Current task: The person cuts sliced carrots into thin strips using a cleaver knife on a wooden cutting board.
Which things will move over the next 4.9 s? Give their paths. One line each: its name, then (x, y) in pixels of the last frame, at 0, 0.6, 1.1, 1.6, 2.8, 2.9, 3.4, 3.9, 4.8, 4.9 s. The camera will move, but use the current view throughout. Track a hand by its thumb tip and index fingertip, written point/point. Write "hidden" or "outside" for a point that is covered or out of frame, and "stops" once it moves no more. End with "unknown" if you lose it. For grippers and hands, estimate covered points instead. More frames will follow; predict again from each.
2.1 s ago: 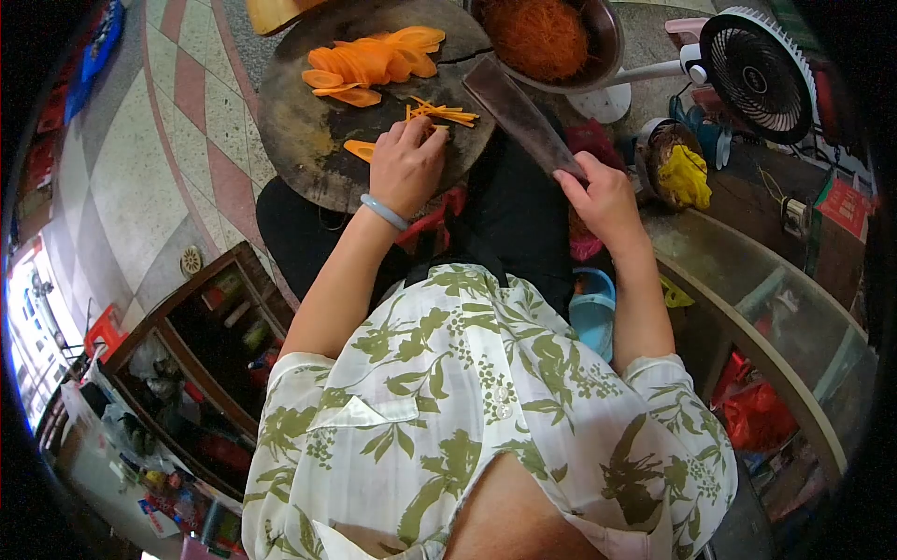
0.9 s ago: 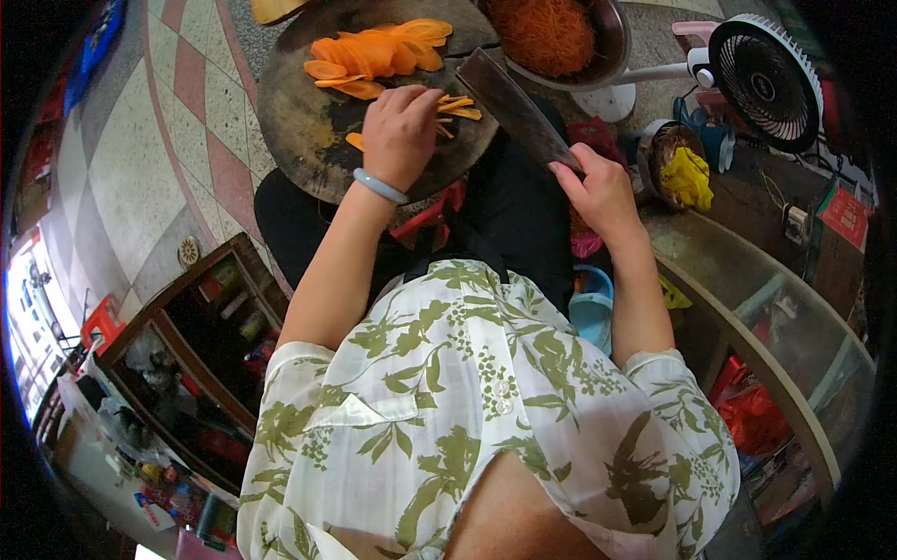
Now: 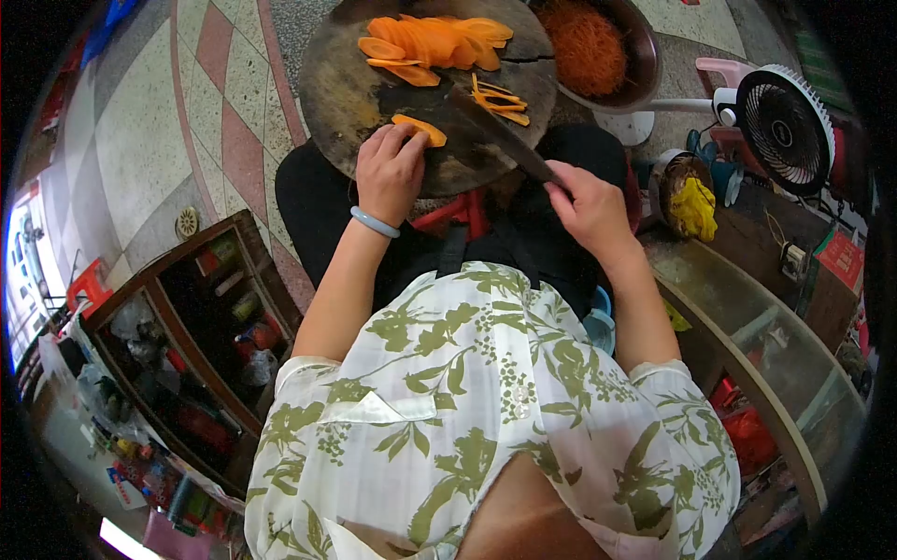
steel cleaver with black handle: (512, 141) (474, 151) (441, 153) (440, 152) (468, 161) (481, 165) stops
oval carrot slice: (419, 130) (431, 144) (439, 143) (440, 142) (449, 148) (449, 150) stops
left hand: (417, 151)/(423, 133) (431, 171)/(440, 153) (443, 175)/(455, 155) stops
right hand: (548, 185)/(548, 169) (524, 187)/(513, 167) (503, 189)/(480, 163) (500, 188)/(480, 164) (527, 201)/(513, 179) (532, 204)/(519, 180) stops

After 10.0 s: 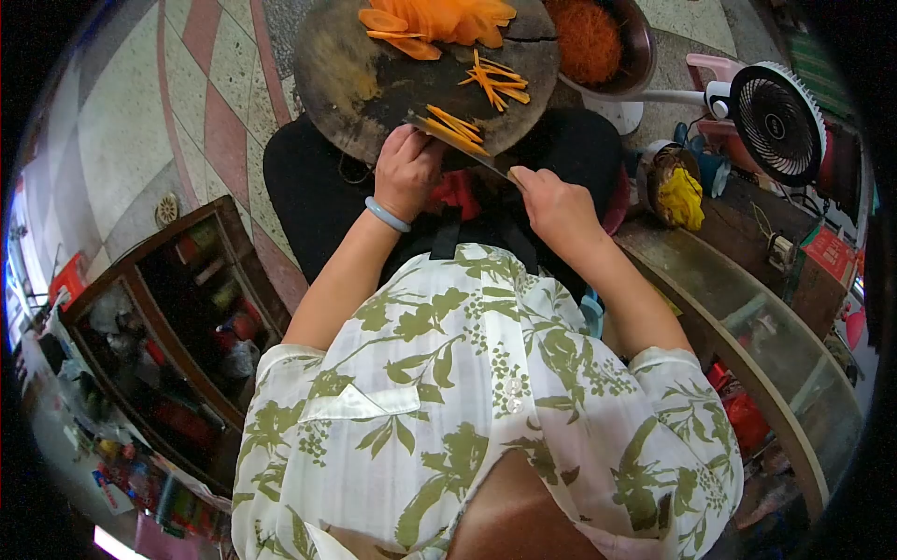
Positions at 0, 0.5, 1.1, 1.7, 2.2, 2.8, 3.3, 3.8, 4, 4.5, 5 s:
steel cleaver with black handle: (468, 150) (515, 105) (513, 108) (548, 107) (546, 105) (545, 100) (513, 103) (490, 126) (488, 127) (478, 139) (476, 134)
oval carrot slice: (394, 35) (394, 35) (394, 35) (394, 35) (394, 35) (382, 27) (436, 105) (446, 118) (450, 118) (448, 113) (453, 118)
left hand: (434, 153)/(446, 137) (454, 118)/(466, 105) (444, 43)/(484, 54) (472, 66)/(475, 64) (476, 61)/(473, 53) (384, 41)/(385, 29) (435, 112)/(429, 107) (430, 142)/(440, 123) (438, 137)/(452, 119) (449, 139)/(458, 126) (447, 137)/(458, 121)
right hand: (525, 192)/(518, 173) (541, 160)/(543, 153) (526, 154)/(526, 159) (551, 148)/(549, 151) (557, 144)/(550, 148) (552, 142)/(548, 145) (531, 154)/(530, 157) (525, 176)/(520, 162) (525, 179)/(519, 160) (536, 193)/(529, 171) (526, 181)/(519, 161)

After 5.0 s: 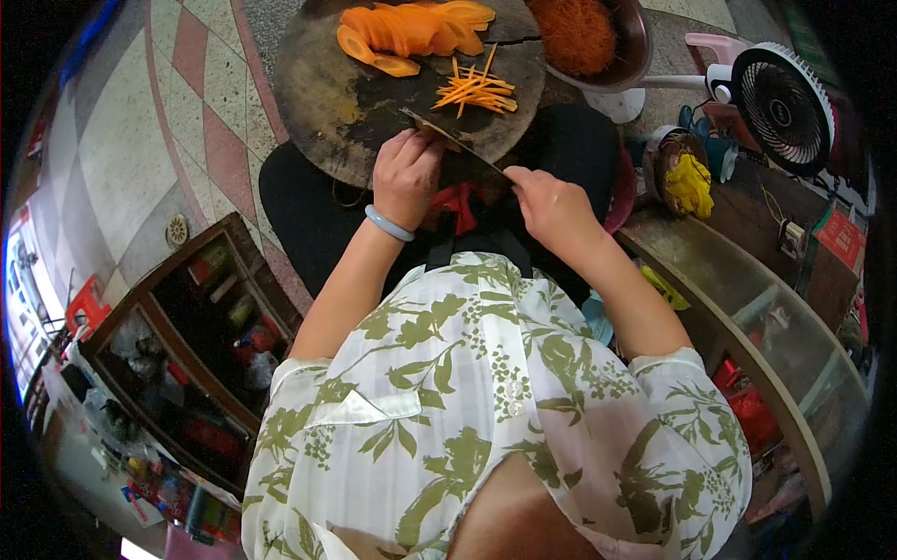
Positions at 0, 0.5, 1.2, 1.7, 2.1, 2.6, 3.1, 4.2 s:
steel cleaver with black handle: (464, 148) (477, 159) (472, 157) (475, 157) (466, 151) (481, 160) (471, 155) (467, 153)
left hand: (433, 156)/(442, 140) (435, 158)/(446, 139) (438, 161)/(447, 143) (437, 166)/(450, 147) (438, 167)/(449, 146) (437, 170)/(449, 150) (437, 171)/(449, 150) (394, 109)/(421, 108)
right hand: (519, 193)/(510, 173) (528, 199)/(520, 182) (525, 197)/(517, 178) (525, 195)/(518, 176) (521, 190)/(513, 172) (532, 198)/(524, 179) (526, 194)/(518, 175) (494, 197)/(495, 200)

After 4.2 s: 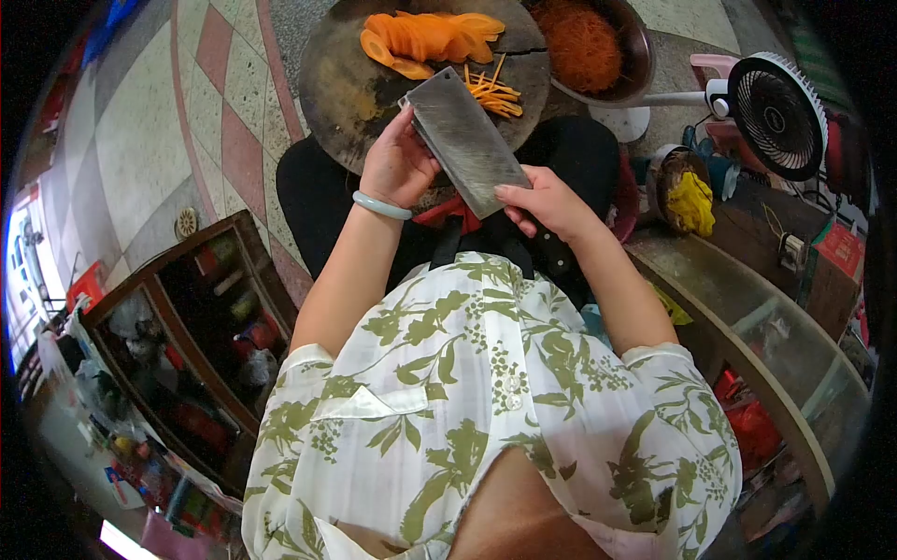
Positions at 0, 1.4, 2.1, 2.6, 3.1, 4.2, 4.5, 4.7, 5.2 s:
steel cleaver with black handle: (474, 150) (510, 133) (492, 163) (489, 160) (495, 162) (473, 150) (468, 150) (469, 151) (461, 152)
oval carrot slice: hidden (449, 143) (449, 144) (450, 145) (450, 146) (426, 132) stops
left hand: (409, 106)/(434, 107) (440, 159)/(444, 140) (448, 175)/(458, 153) (447, 175)/(457, 153) (443, 177)/(454, 156) (428, 165)/(432, 144) (426, 164)/(429, 139) stops
right hand: (498, 191)/(499, 195) (551, 176)/(560, 174) (537, 202)/(546, 196) (533, 198)/(539, 189) (534, 206)/(542, 200) (517, 187)/(527, 183) (515, 187)/(523, 181) stops

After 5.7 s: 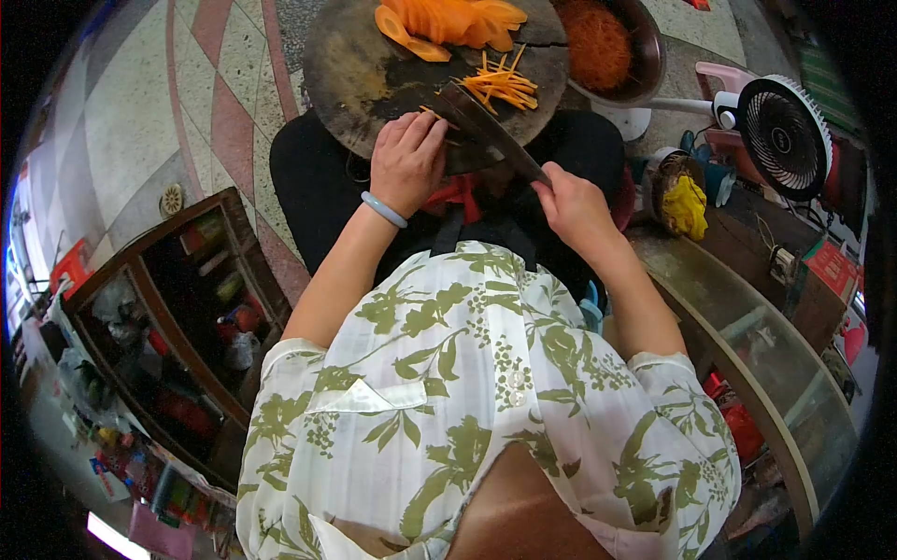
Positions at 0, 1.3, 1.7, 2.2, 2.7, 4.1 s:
steel cleaver with black handle: (499, 137) (472, 152) (516, 132) (510, 138) (581, 115) (658, 118)
oval carrot slice: (436, 119) (429, 136) hidden hidden hidden hidden
bunch of thin carrot strips: (502, 85) (502, 85) (502, 85) (502, 85) (496, 86) (629, 29)
left hand: (437, 148)/(446, 122) (435, 173)/(437, 145) (444, 161)/(453, 129) (432, 71)/(461, 76) (464, 94)/(451, 71) (647, 28)/(640, 8)
right hand: (535, 185)/(545, 181) (528, 176)/(535, 171) (550, 180)/(557, 174) (531, 186)/(531, 189) (581, 153)/(579, 157) (645, 146)/(638, 149)

